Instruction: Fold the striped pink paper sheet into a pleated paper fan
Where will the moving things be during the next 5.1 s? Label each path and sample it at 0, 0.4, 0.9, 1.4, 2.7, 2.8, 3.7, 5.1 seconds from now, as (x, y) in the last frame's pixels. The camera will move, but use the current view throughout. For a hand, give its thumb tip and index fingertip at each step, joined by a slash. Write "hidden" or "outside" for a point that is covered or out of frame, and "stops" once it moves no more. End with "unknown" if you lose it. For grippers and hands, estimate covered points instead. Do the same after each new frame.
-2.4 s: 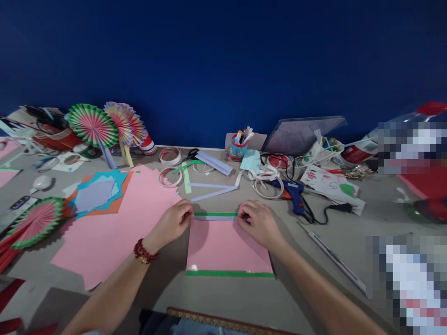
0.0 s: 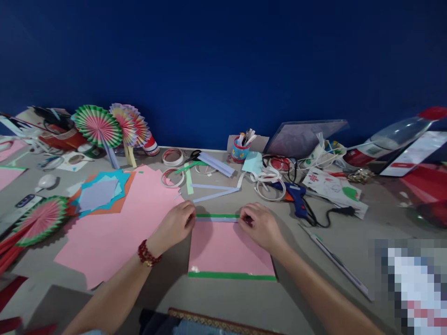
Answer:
lavender paper strip: (217, 220) (217, 219) (217, 219) (217, 219) (217, 220) (217, 220) (227, 220) (221, 221)
left hand: (191, 216)/(193, 221) (191, 217)/(193, 220) (191, 216)/(193, 221) (191, 216)/(193, 221) (191, 217)/(194, 221) (191, 217)/(194, 220) (221, 268)/(228, 224) (217, 267)/(225, 224)

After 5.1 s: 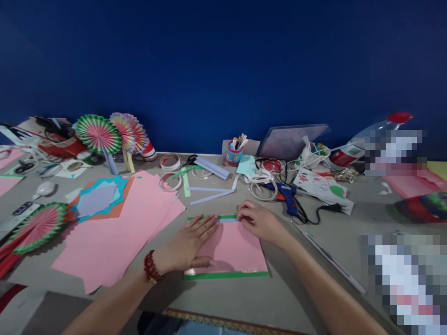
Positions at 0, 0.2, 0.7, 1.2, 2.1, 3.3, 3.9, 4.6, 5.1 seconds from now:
lavender paper strip: (212, 196) (212, 196) (215, 198) (218, 201) (222, 209) (210, 259) (207, 262) (208, 271) (208, 271)
left hand: (214, 266)/(221, 224) (212, 243)/(217, 219) (201, 202)/(201, 202) (201, 203)/(202, 201) (212, 207)/(215, 210) (193, 252)/(192, 253) (188, 259)/(187, 261) (183, 263)/(183, 266) (185, 263)/(184, 268)
right hand: (247, 220)/(240, 222) (246, 220)/(240, 222) (252, 211)/(247, 213) (252, 208)/(246, 210) (241, 215)/(231, 206) (224, 259)/(230, 263) (226, 259)/(229, 263) (227, 266)/(230, 267) (228, 265)/(230, 266)

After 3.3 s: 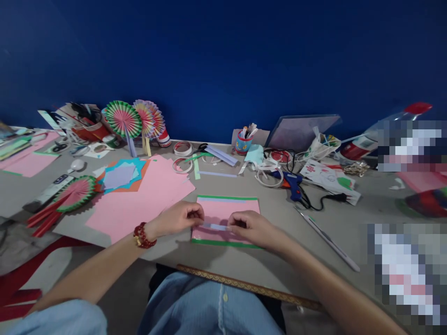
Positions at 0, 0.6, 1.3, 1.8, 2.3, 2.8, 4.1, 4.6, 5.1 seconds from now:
lavender paper strip: (217, 227) (214, 231) (214, 238) stops
left hand: (202, 221)/(201, 222) (197, 227)/(196, 229) (192, 231)/(192, 234) stops
right hand: (229, 228)/(234, 233) (230, 230)/(233, 233) (231, 237)/(233, 238) (232, 236)/(233, 237) (231, 236)/(233, 238) (235, 234)/(238, 237) stops

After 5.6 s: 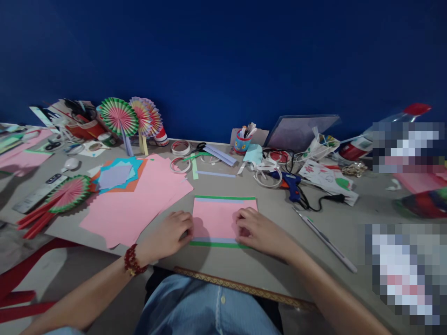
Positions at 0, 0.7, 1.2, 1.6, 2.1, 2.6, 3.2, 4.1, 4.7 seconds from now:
left hand: (193, 234)/(189, 237) (189, 231)/(189, 234) (184, 236)/(196, 238) (171, 241)/(190, 241) (173, 239)/(189, 239) (172, 239)/(190, 240) (196, 230)/(207, 219) (203, 221)/(205, 200) (210, 175)/(211, 176)
right hand: (238, 238)/(242, 237) (245, 234)/(244, 237) (248, 235)/(244, 237) (250, 237)/(245, 237) (253, 238)/(244, 238) (254, 238)/(244, 237) (241, 225)/(238, 226) (228, 224)/(226, 206) (264, 193)/(262, 182)

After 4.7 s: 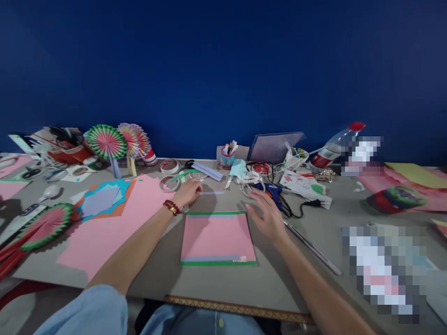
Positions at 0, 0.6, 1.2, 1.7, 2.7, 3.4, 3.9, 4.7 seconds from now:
lavender paper strip: (209, 193) (234, 217) (237, 221) (238, 217) stops
left hand: (199, 191)/(201, 192) (232, 214)/(233, 218) (230, 218)/(233, 220) (226, 226)/(231, 221) (226, 226)/(233, 220) stops
right hand: (249, 206)/(246, 195) (238, 219)/(233, 215) (244, 220)/(246, 225) (244, 214)/(246, 219) (246, 213)/(248, 218) stops

